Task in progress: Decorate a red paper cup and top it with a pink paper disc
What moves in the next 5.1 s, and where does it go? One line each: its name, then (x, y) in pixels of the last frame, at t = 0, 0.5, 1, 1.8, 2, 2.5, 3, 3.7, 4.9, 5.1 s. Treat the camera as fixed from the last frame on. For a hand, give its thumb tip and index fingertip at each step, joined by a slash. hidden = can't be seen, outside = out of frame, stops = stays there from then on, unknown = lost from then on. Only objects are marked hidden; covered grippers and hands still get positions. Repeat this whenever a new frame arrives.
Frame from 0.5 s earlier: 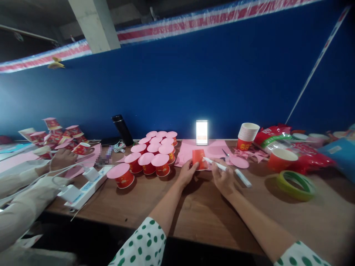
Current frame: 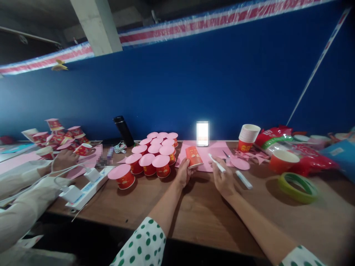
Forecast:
white glue pen: (217, 163) (211, 167) (211, 167) (208, 169) (208, 169) (210, 170) (211, 169) (212, 170) (211, 164) (211, 164)
right hand: (214, 164)/(211, 157) (208, 167)/(204, 160) (207, 169)/(203, 161) (205, 171)/(200, 163) (205, 171)/(200, 164) (206, 171)/(202, 163) (209, 170)/(204, 163) (209, 170)/(203, 163) (209, 168)/(205, 160) (209, 168)/(206, 159)

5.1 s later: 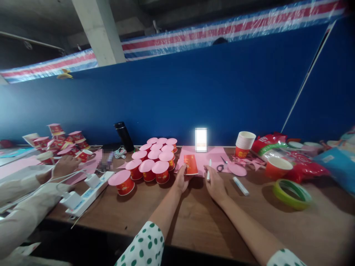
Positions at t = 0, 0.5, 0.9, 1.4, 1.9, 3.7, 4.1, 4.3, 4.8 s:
right hand: (207, 175)/(204, 166) (204, 176)/(202, 168) (203, 177)/(201, 169) (202, 178)/(200, 170) (203, 178)/(201, 170) (207, 177)/(202, 169) (206, 177)/(201, 171) (206, 177)/(201, 172) (207, 177)/(203, 175)

